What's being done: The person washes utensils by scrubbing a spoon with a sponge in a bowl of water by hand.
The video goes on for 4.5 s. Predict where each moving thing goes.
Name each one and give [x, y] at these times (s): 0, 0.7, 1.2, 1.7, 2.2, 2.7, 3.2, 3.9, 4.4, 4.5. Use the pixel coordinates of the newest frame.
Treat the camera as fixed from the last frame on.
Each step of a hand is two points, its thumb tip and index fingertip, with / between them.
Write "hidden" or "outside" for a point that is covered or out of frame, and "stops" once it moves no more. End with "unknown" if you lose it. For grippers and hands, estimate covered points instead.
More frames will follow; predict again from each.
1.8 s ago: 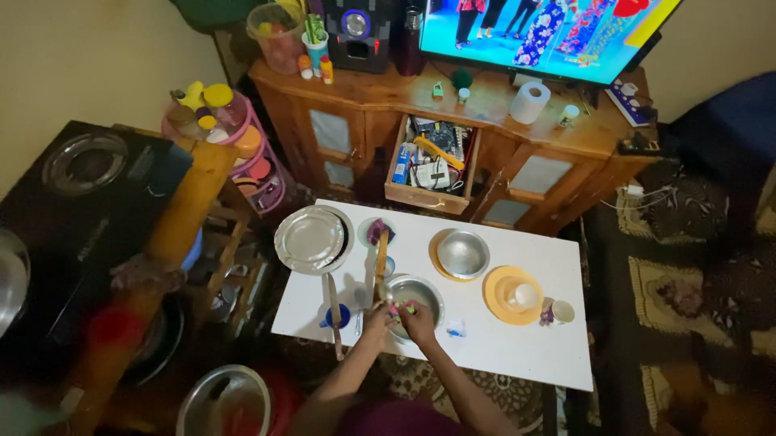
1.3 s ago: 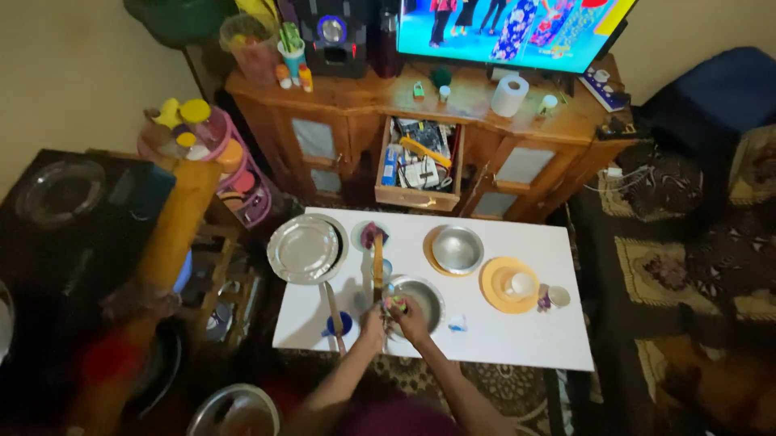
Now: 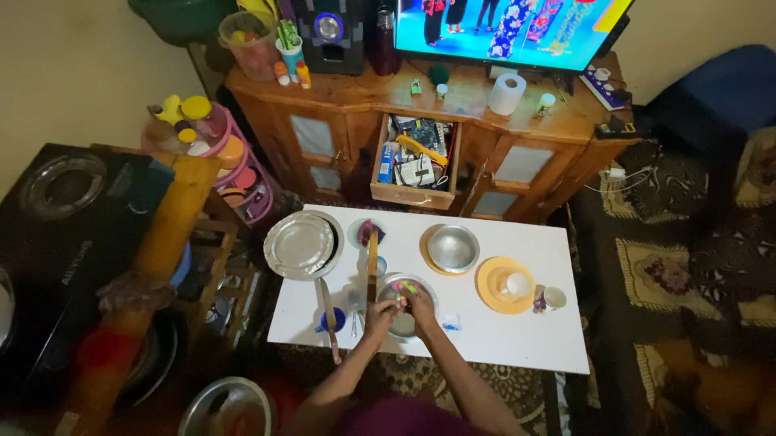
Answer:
multicolored sponge: [404, 289] [416, 286] [418, 291] [415, 289] [401, 291] [397, 292] [397, 298] [412, 291] [432, 295] [431, 299]
metal spoon: [394, 303] [398, 292] [404, 302] [400, 301] [392, 302] hidden hidden [399, 305] [419, 309] [419, 309]
left hand: [399, 305]/[402, 308] [394, 302]/[397, 292] [407, 303]/[406, 294] [402, 308]/[404, 301] [390, 304]/[392, 309] [382, 308]/[384, 315] [387, 308]/[390, 314] [395, 308]/[398, 308] [416, 312]/[418, 313] [417, 313]/[418, 314]
right hand: [401, 286]/[400, 287] [421, 281]/[415, 285] [413, 292]/[419, 285] [410, 285]/[410, 288] [395, 287]/[395, 288] [390, 289]/[393, 288] [389, 296]/[391, 298] [405, 287]/[403, 285] [424, 293]/[422, 291] [425, 297]/[424, 294]

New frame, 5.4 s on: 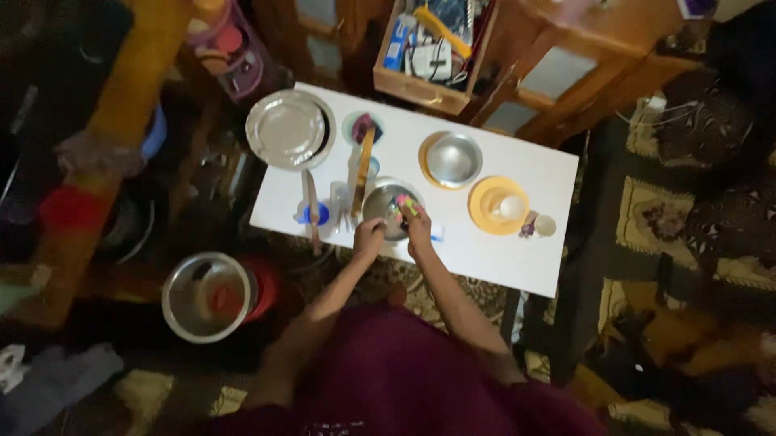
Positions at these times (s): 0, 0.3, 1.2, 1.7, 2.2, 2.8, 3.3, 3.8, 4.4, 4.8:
multicolored sponge: [406, 206] [395, 206] [403, 216] [409, 219] [407, 196] [404, 206] [409, 218] [398, 211] [379, 193] [382, 188]
metal spoon: [388, 216] [382, 218] [379, 216] [382, 214] [379, 217] [379, 210] [393, 202] [379, 182] [371, 189] [370, 199]
left hand: [384, 224]/[385, 220] [381, 222]/[379, 221] [372, 229]/[378, 232] [375, 226]/[376, 224] [375, 229]/[378, 229] [379, 222]/[382, 222] [400, 219]/[396, 218] [386, 200]/[385, 199] [369, 199]/[369, 200] [371, 206]/[370, 210]
right hand: [404, 207]/[404, 206] [392, 209]/[394, 207] [415, 211]/[405, 212] [414, 210]/[410, 209] [408, 189]/[401, 197] [410, 195]/[404, 196] [416, 211]/[409, 209] [407, 208]/[401, 204] [384, 190]/[379, 184] [375, 190]/[383, 189]

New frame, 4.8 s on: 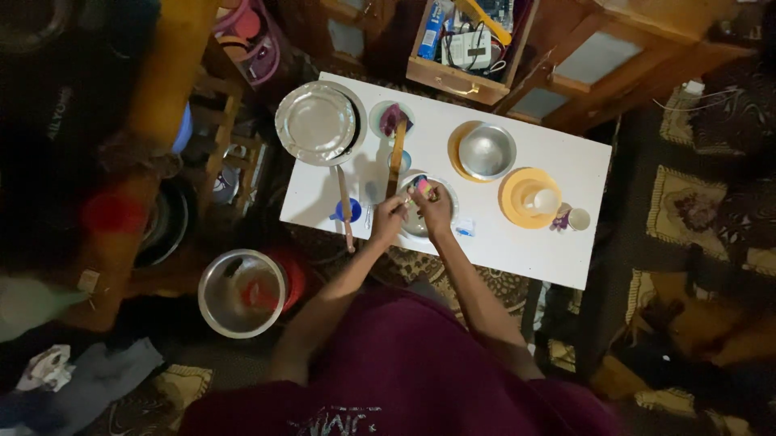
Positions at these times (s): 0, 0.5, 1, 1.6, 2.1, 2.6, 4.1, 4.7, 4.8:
multicolored sponge: [420, 188] [419, 198] [457, 199] [449, 203] [451, 201] [454, 194] [425, 205] [415, 201] [415, 197]
metal spoon: [406, 199] [407, 211] [431, 213] [436, 213] [433, 219] [427, 208] [407, 196] [412, 185] [416, 184]
left hand: [408, 206]/[407, 210] [409, 214]/[408, 220] [427, 218]/[424, 219] [433, 217]/[432, 214] [431, 224]/[429, 222] [418, 217]/[418, 211] [398, 207]/[398, 207] [403, 204]/[408, 198] [408, 205]/[412, 197]
right hand: [412, 191]/[420, 188] [411, 196]/[416, 197] [456, 190]/[448, 197] [443, 204]/[456, 189] [446, 200]/[447, 204] [461, 194]/[452, 191] [439, 192]/[425, 196] [418, 201]/[417, 198] [418, 198]/[419, 195]

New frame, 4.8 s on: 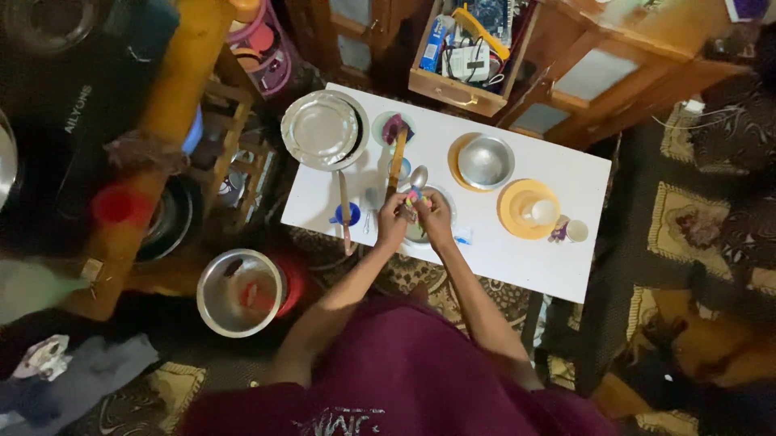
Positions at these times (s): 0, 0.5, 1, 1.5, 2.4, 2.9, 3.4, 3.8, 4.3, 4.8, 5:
multicolored sponge: [413, 199] [427, 200] [431, 205] [430, 210] [416, 204] [391, 190] [409, 198] [416, 204] [441, 207] [495, 225] [490, 248]
metal spoon: [415, 187] [423, 189] [424, 199] [403, 188] [376, 192] [386, 202] [399, 212] [403, 217] [424, 218] [456, 233] [454, 235]
left hand: [407, 207]/[411, 199] [421, 208]/[423, 206] [420, 198]/[421, 196] [403, 183]/[402, 184] [371, 179]/[377, 178] [374, 185]/[391, 194] [383, 200]/[400, 212] [398, 210]/[402, 217] [423, 222]/[425, 232] [456, 245]/[458, 246] [464, 246]/[467, 243]
right hand: [416, 200]/[418, 197] [427, 198]/[427, 200] [430, 205]/[431, 210] [426, 209]/[425, 215] [418, 199]/[414, 203] [384, 194]/[394, 176] [405, 190]/[403, 206] [426, 189]/[417, 207] [431, 206]/[435, 200] [491, 217]/[487, 223] [485, 242]/[482, 244]

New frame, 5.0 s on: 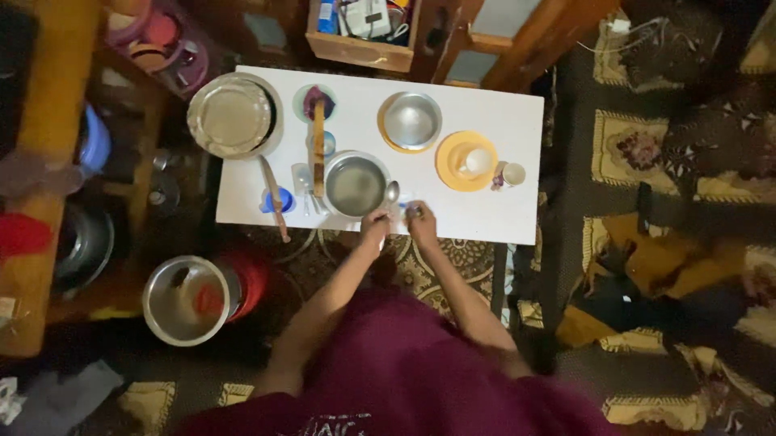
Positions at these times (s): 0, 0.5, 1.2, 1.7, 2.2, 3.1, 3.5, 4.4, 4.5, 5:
multicolored sponge: [415, 212] [431, 233] [447, 201] [429, 218] [381, 213] [344, 206] [348, 219] [347, 219] [345, 210] [354, 188]
metal spoon: [389, 203] [430, 200] [451, 191] [455, 176] stops
metal spoon: hidden hidden hidden hidden hidden [312, 183] [312, 183] [315, 191] [317, 195] [314, 200]
left hand: [390, 214]/[394, 210] [431, 202]/[432, 201] [427, 200]/[429, 197] [419, 201]/[421, 192] [376, 206]/[374, 205] [314, 211]/[311, 206] [315, 193]/[304, 190] [322, 192]/[321, 197] [321, 196]/[321, 201] [316, 220]/[321, 220]
right hand: [408, 206]/[406, 209] [430, 217]/[424, 222] [451, 182]/[446, 189] [432, 200]/[426, 204] [385, 207]/[380, 203] [350, 205]/[350, 209] [356, 221]/[351, 224] [350, 218]/[351, 224] [349, 215]/[347, 219] [353, 186]/[355, 188]

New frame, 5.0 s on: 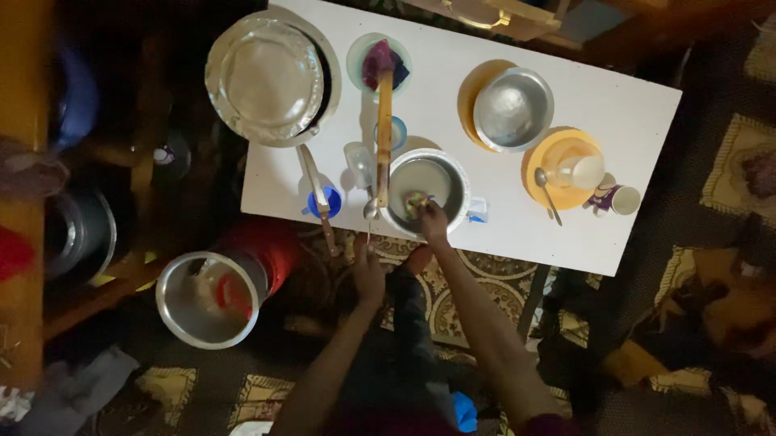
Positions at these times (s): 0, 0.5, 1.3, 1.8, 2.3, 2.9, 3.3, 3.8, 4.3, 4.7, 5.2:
multicolored sponge: [418, 203] [414, 201] [431, 244] [429, 242] [433, 227] [424, 217] [415, 219] [419, 238] [439, 220] [439, 218] [445, 219]
metal spoon: [370, 220] [389, 198] [394, 231] [415, 222] [400, 209] [392, 205] [397, 186] [402, 184] [424, 200] [427, 209] [428, 221]
left hand: [371, 250]/[375, 244] [390, 232]/[393, 230] [403, 252]/[404, 253] [420, 246]/[425, 244] [403, 246]/[406, 245] [395, 238]/[397, 233] [400, 213]/[400, 208] [410, 217]/[410, 207] [419, 227]/[429, 230] [416, 235]/[423, 238] [420, 242]/[421, 248]
right hand: [419, 203]/[418, 202] [413, 193]/[410, 194] [437, 236]/[440, 242] [430, 233]/[423, 239] [442, 206]/[430, 207] [432, 192]/[422, 197] [432, 208]/[421, 201] [421, 227]/[418, 219] [432, 219]/[437, 209] [427, 216]/[427, 212] [437, 217]/[434, 224]

